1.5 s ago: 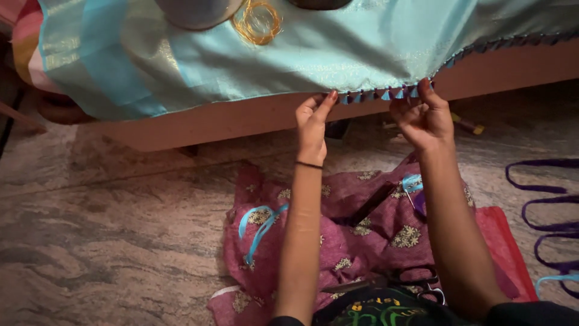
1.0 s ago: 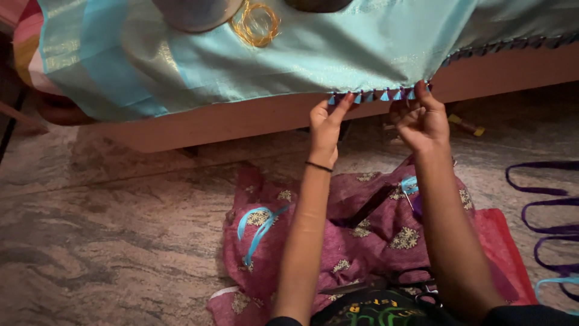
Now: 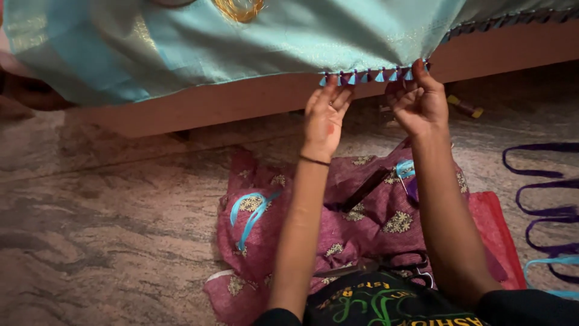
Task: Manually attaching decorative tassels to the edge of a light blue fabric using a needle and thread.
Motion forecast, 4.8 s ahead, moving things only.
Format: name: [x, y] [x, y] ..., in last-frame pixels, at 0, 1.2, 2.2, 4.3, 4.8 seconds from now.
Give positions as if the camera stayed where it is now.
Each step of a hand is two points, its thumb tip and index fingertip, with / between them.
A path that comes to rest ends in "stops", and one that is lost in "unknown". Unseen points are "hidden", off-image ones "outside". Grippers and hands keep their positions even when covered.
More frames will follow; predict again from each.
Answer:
light blue fabric with tassels: [308, 38] [304, 36] [289, 35] [284, 39] [281, 40]
left hand: [324, 83]/[332, 90] [337, 91]/[330, 103] [330, 77]/[330, 86] [346, 76]/[349, 75] [343, 78]/[344, 81]
right hand: [421, 62]/[415, 65] [418, 58]/[419, 64] [515, 23]/[470, 38] unknown

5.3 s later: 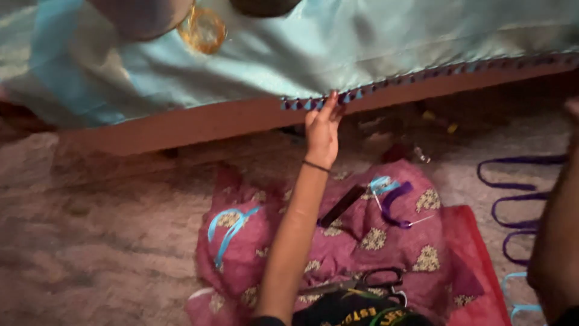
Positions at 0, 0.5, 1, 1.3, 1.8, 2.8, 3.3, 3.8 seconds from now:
light blue fabric with tassels: [279, 58] [274, 70] [257, 63] [263, 72] [258, 66] stops
left hand: [334, 98]/[333, 109] [316, 120]/[322, 116] [248, 117]/[251, 111] [255, 116]/[258, 114] [251, 175]/[256, 170] [228, 235]/[231, 227] [224, 234]/[228, 228] [250, 220]/[253, 214]
right hand: outside/[570, 96] [404, 90]/[408, 108] [447, 67]/[443, 71] outside [477, 162]/[477, 165] [388, 243]/[387, 229] [373, 224]/[359, 212] [440, 202]/[446, 204]

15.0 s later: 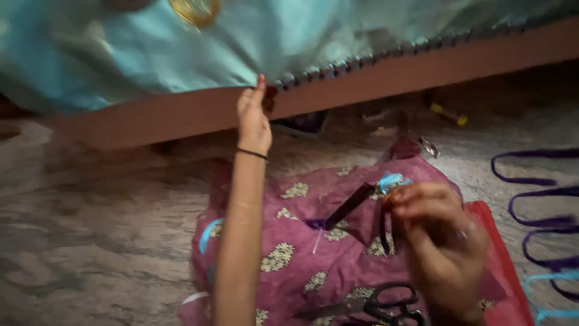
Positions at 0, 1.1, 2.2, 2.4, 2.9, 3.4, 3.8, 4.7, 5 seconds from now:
light blue fabric with tassels: [262, 43] [276, 46] [276, 52] [277, 52] [273, 54] [279, 58] stops
needle with purple thread: [385, 222] [297, 146] [298, 127] [298, 129] [297, 133] [300, 134] [298, 134] [298, 125] [300, 113]
left hand: [259, 79]/[261, 85] [283, 87]/[286, 101] [282, 95]/[287, 100] [282, 93]/[285, 104] [280, 93]/[283, 102] [285, 92]/[291, 96] [286, 91]/[289, 102] stops
right hand: [402, 213]/[400, 204] [302, 123]/[302, 118] [297, 111]/[298, 107] [297, 112]/[297, 107] [295, 109]/[295, 106] [296, 108]/[295, 105] [299, 112]/[296, 107] [295, 102]/[291, 98] [300, 101]/[298, 99]

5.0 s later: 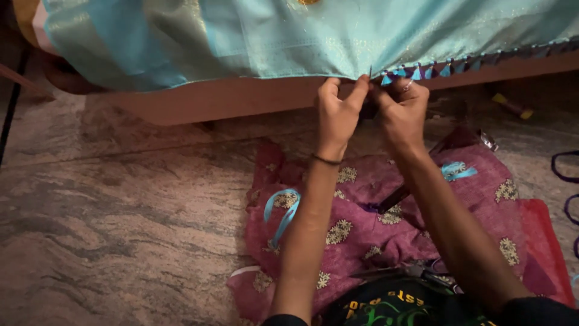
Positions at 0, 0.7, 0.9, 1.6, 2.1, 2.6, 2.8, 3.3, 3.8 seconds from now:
light blue fabric with tassels: [362, 36] [369, 24] [363, 25] [360, 17] [356, 22] [357, 21] [354, 23] [360, 22] [355, 27]
needle with purple thread: [370, 100] [366, 99] [364, 102] [375, 81] [371, 84] [370, 82] [371, 79] [387, 60] [387, 53]
left hand: [365, 77]/[363, 85] [365, 61]/[374, 70] [362, 61]/[371, 71] [373, 76]/[380, 73] [370, 72]/[384, 63] [366, 69]/[384, 61] [371, 71]/[387, 69] [381, 72]/[389, 68] [380, 75]/[390, 67]
right hand: [372, 86]/[370, 84] [368, 83]/[367, 74] [368, 85]/[365, 76] [385, 54]/[382, 49] [376, 48]/[378, 40] [378, 41]/[379, 39] [378, 42]/[377, 41] [408, 21]/[405, 14] outside

